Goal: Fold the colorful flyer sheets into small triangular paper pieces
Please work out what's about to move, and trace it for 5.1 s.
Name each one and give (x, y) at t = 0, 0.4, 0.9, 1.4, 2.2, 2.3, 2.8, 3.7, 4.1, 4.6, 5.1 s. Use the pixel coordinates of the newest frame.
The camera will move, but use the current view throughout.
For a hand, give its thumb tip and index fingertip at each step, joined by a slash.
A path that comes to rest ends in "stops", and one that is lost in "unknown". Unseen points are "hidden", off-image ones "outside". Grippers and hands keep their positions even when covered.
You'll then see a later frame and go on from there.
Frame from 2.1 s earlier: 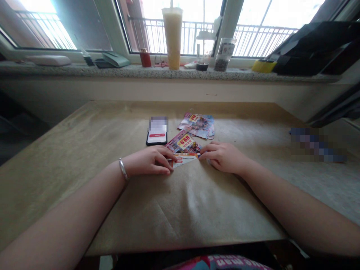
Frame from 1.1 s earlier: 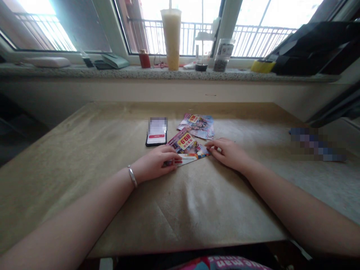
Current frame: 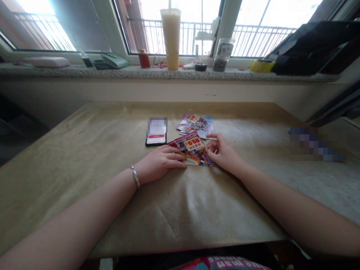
folded colorful flyer sheet: (192, 149) (199, 152) (202, 153) (198, 145) (191, 146) (192, 146) (193, 148) (199, 150) stops
left hand: (177, 164)/(187, 167) (177, 164)/(185, 165) (174, 161)/(180, 161) (178, 167)/(190, 159) (179, 168)/(188, 157) (178, 168)/(187, 158) (178, 166)/(188, 159) (178, 169)/(187, 160) (177, 170)/(188, 160) (178, 170)/(189, 162) (180, 173)/(190, 163)
right hand: (206, 152)/(206, 139) (209, 152)/(206, 143) (209, 148)/(207, 143) (204, 149)/(207, 138) (210, 158)/(199, 154) (209, 159)/(199, 156) (205, 163)/(205, 166) (208, 152)/(209, 153) (209, 150)/(209, 152) (208, 151)/(207, 151) (206, 150)/(204, 148)

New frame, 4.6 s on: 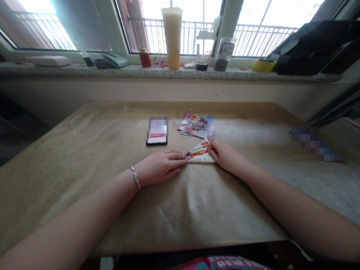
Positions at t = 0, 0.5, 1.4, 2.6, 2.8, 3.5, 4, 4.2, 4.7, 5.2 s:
left hand: (180, 170)/(190, 162) (181, 172)/(191, 163) (183, 167)/(192, 163) (183, 164)/(191, 162) (183, 164)/(190, 163) (183, 164)/(189, 163) (184, 164)/(191, 162) (184, 163)/(190, 163) (179, 164)/(189, 163) (175, 164)/(185, 164)
right hand: (209, 150)/(208, 150) (207, 149)/(205, 147) (196, 154)/(199, 155) (191, 156)/(195, 157) stops

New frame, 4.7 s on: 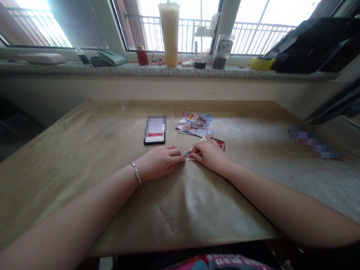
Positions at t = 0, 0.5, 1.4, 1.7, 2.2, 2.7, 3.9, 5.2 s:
folded colorful flyer sheet: (201, 149) (201, 149) (201, 148) (201, 148) (199, 147) (196, 143) (194, 144) (195, 146)
right hand: (190, 155)/(194, 155) (190, 155)/(194, 156) (189, 155)/(193, 155) (190, 154)/(190, 155) (190, 161)/(184, 161) (188, 161)/(182, 162) (200, 158)/(189, 160) (210, 155)/(201, 158)

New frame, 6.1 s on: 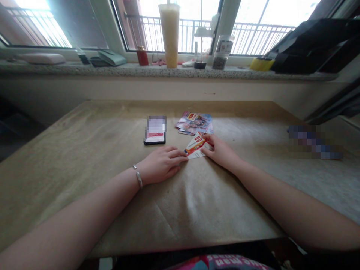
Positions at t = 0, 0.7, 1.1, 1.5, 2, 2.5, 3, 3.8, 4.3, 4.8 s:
left hand: (180, 167)/(190, 161) (181, 168)/(191, 160) (182, 167)/(191, 160) (179, 165)/(188, 162) (177, 164)/(185, 163) (176, 163)/(183, 164) (175, 163)/(179, 166) (173, 164)/(177, 167) (173, 164)/(176, 167) (174, 164)/(187, 160)
right hand: (202, 149)/(201, 138) (199, 156)/(193, 159) (203, 157)/(193, 160) (209, 157)/(200, 159) (213, 154)/(205, 160) (217, 153)/(211, 159) (221, 152)/(214, 159) (225, 151)/(220, 159) (209, 156)/(207, 150) (207, 155)/(205, 144)

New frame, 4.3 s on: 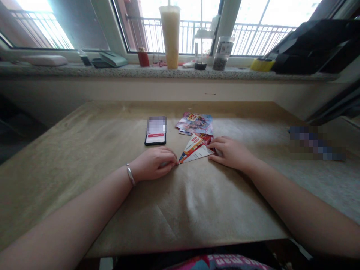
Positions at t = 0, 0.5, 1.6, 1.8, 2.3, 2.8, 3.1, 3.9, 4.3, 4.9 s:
folded colorful flyer sheet: (196, 149) (196, 149) (190, 155) (191, 155) (192, 156) (191, 157) (191, 157) (191, 158) (190, 159) (191, 161)
left hand: (173, 165)/(177, 168) (175, 165)/(187, 161) (179, 167)/(189, 163) (178, 169)/(189, 164) (178, 167)/(189, 164) (178, 167)/(188, 162) (185, 176)/(195, 166) (185, 165)/(187, 147) (184, 164)/(189, 144) (181, 162)/(192, 149)
right hand: (209, 157)/(207, 150) (208, 155)/(205, 144) (203, 153)/(198, 145) (204, 153)/(199, 144) (210, 144)/(207, 152) (201, 158)/(194, 154) (200, 157)/(193, 156) (198, 156)/(191, 144) (198, 157)/(187, 152) (196, 161)/(184, 157)

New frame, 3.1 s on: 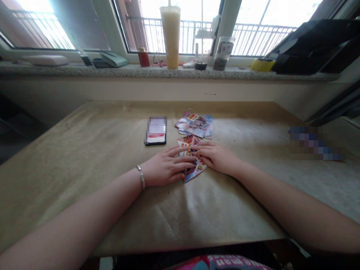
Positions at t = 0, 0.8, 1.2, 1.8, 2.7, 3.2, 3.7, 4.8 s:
folded colorful flyer sheet: (191, 157) (191, 158) (190, 159) (191, 161) (189, 157) (186, 154) (182, 154) (183, 152)
left hand: (185, 176)/(195, 166) (185, 165)/(187, 147) (184, 164)/(189, 144) (181, 162)/(192, 150) (175, 162)/(180, 157) (169, 163)/(172, 162) (166, 162)/(172, 160) (181, 174)/(186, 165)
right hand: (200, 157)/(193, 156) (198, 156)/(191, 144) (198, 157)/(187, 152) (196, 161)/(184, 157) (202, 174)/(196, 162) (203, 164)/(198, 165) (200, 161)/(196, 163) (197, 163)/(196, 164)

